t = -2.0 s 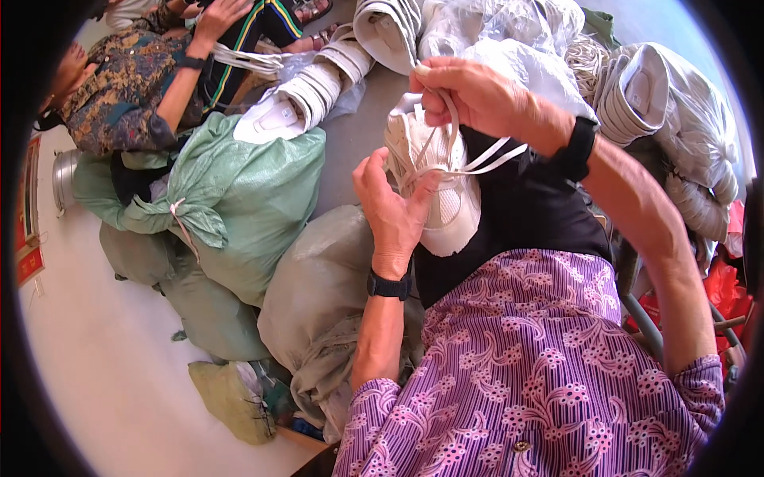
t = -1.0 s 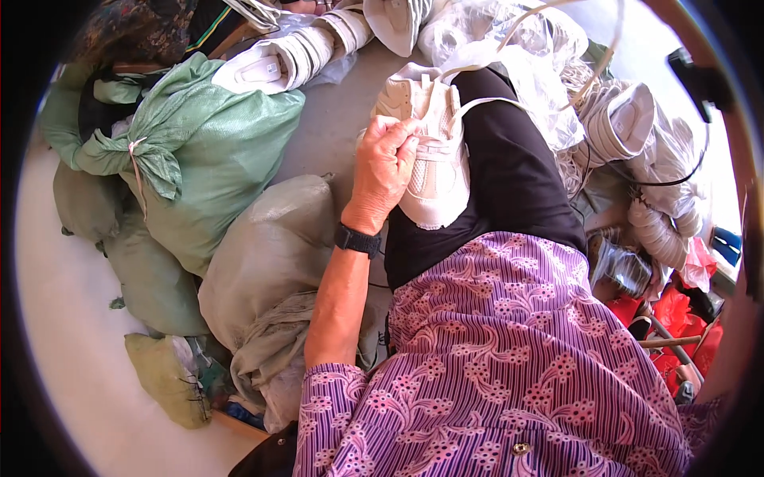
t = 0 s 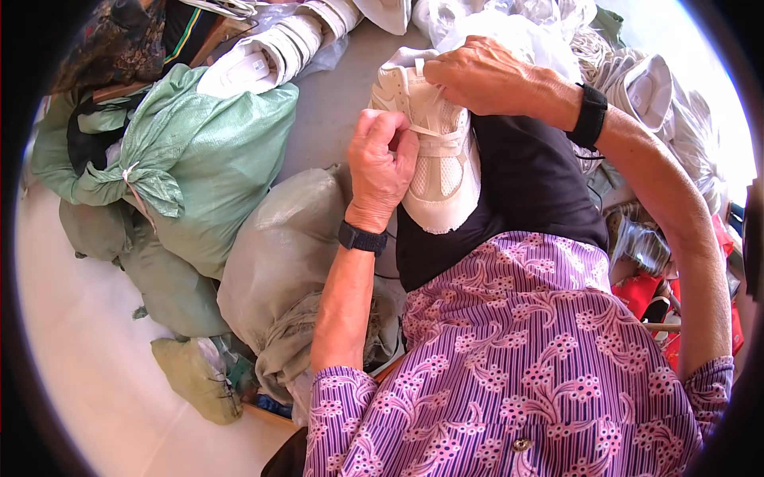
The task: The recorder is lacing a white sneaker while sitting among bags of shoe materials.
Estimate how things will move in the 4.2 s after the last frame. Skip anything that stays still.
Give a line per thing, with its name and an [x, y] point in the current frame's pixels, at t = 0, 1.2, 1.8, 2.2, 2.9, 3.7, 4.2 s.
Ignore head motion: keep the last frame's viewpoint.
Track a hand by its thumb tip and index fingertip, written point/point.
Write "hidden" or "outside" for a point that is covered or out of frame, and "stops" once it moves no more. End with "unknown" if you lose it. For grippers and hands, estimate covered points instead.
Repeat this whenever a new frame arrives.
left hand: [408, 130]/[407, 125] [419, 125]/[412, 127] [419, 121]/[416, 115] [417, 130]/[417, 119] [424, 124]/[424, 110] [418, 119]/[416, 114] [399, 107]/[403, 103]
right hand: [447, 84]/[445, 77] [467, 139]/[453, 134] [463, 138]/[449, 129] [491, 165]/[464, 157] [466, 129]/[465, 115] [455, 116]/[448, 107] [459, 80]/[443, 67]

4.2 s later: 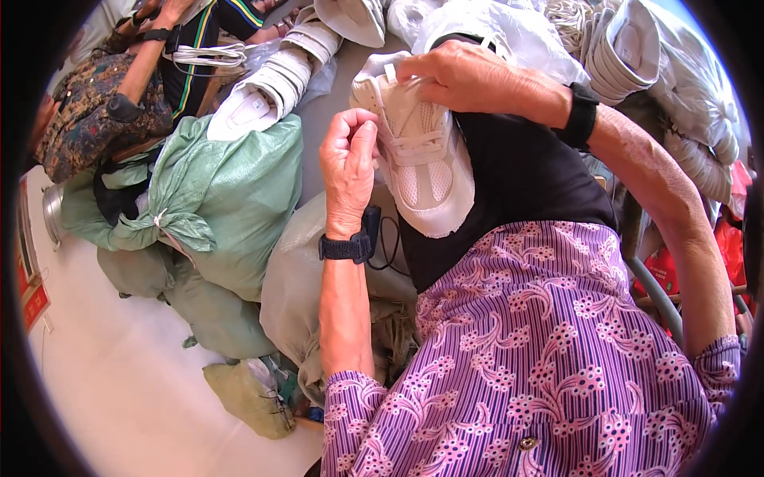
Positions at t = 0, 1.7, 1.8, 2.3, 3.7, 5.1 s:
left hand: [372, 123]/[376, 118] [246, 153]/[250, 152] [198, 191]/[204, 191] [157, 349]/[159, 346] [378, 131]/[378, 146] [381, 128]/[392, 142]
right hand: [422, 83]/[405, 74] [698, 93]/[687, 80] [682, 82]/[674, 75] [463, 114]/[477, 115] [459, 125]/[471, 125] [397, 117]/[397, 121]

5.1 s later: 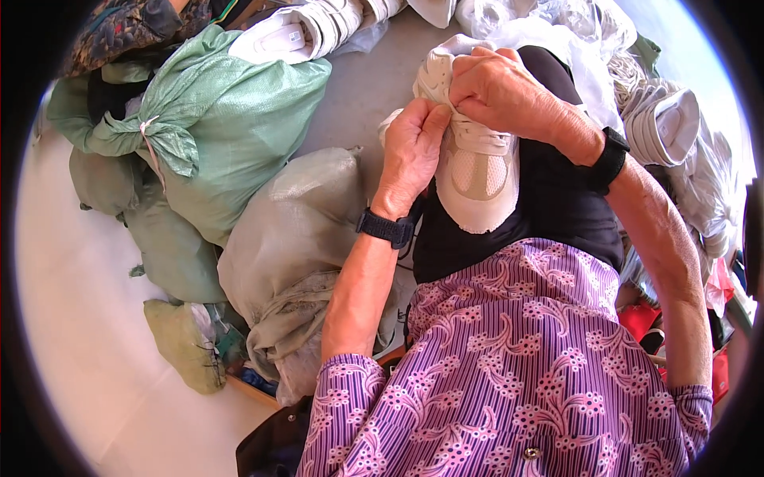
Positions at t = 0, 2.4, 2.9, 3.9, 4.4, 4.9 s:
white sneaker: [472, 137] [455, 129] [459, 134] [457, 137] stops
white shoelace: [475, 131] [467, 124] [481, 127] [479, 125] [493, 111] [490, 123]
left hand: [446, 105]/[447, 121] [438, 108]/[444, 104] [445, 127]/[447, 124] [445, 97]/[445, 96] [490, 113]/[491, 114] [485, 120]/[484, 119]
right hand: [467, 100]/[463, 105] [680, 89]/[683, 86] [562, 84]/[565, 82] [533, 118]/[536, 111] [508, 128]/[510, 126] [506, 127]/[498, 106]

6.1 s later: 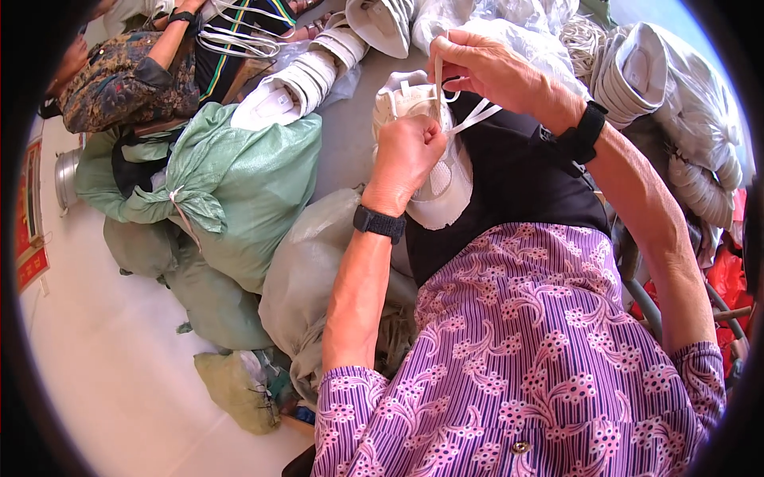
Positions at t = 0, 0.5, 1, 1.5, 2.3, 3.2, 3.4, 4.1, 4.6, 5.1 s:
white shoelace: [451, 129] [454, 121] [440, 127] [427, 133] [425, 132] [431, 136] stops
left hand: [442, 134]/[437, 134] [444, 124]/[443, 131] [379, 100]/[386, 106] [433, 75]/[429, 81] [344, 120]/[357, 121] [172, 297]/[174, 291] [202, 246]/[204, 235] [407, 147]/[415, 136] [403, 143]/[403, 140] [405, 138]/[407, 128]
right hand: [435, 43]/[433, 62] outside/[577, 8] unknown

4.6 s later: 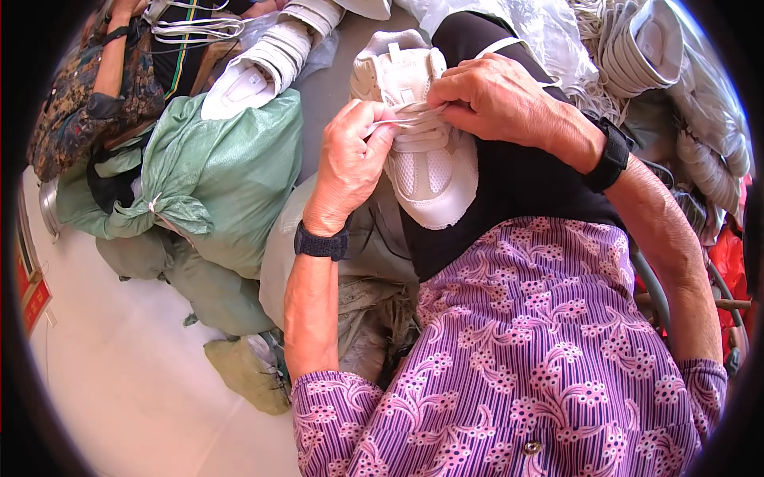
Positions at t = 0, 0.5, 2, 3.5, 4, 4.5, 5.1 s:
left hand: [392, 125]/[391, 122] [394, 120]/[395, 107] [402, 125]/[395, 120] [398, 112]/[394, 102] [395, 109]/[394, 107] [395, 107]/[385, 110] [405, 112]/[388, 111]
right hand: [449, 106]/[439, 99] [447, 106]/[440, 98] [454, 101]/[451, 94] [431, 100]/[434, 99] [434, 106]/[434, 102] [434, 107]/[432, 104] [440, 111]/[434, 101]

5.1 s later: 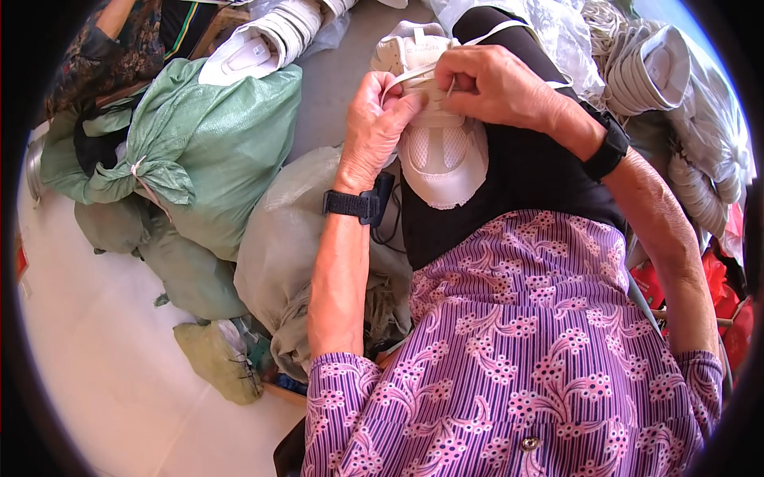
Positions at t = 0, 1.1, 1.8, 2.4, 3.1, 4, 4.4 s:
left hand: [423, 93]/[404, 91] [418, 107]/[413, 98] [420, 95]/[415, 89] [421, 92]/[414, 88] [430, 87]/[423, 81] [425, 82]/[418, 77] [425, 78]/[419, 75]
right hand: [458, 97]/[452, 87] [451, 101]/[450, 92] [450, 84]/[451, 80] [458, 104]/[461, 103] [468, 94]/[472, 92] [461, 90]/[465, 83] [458, 86]/[461, 80]

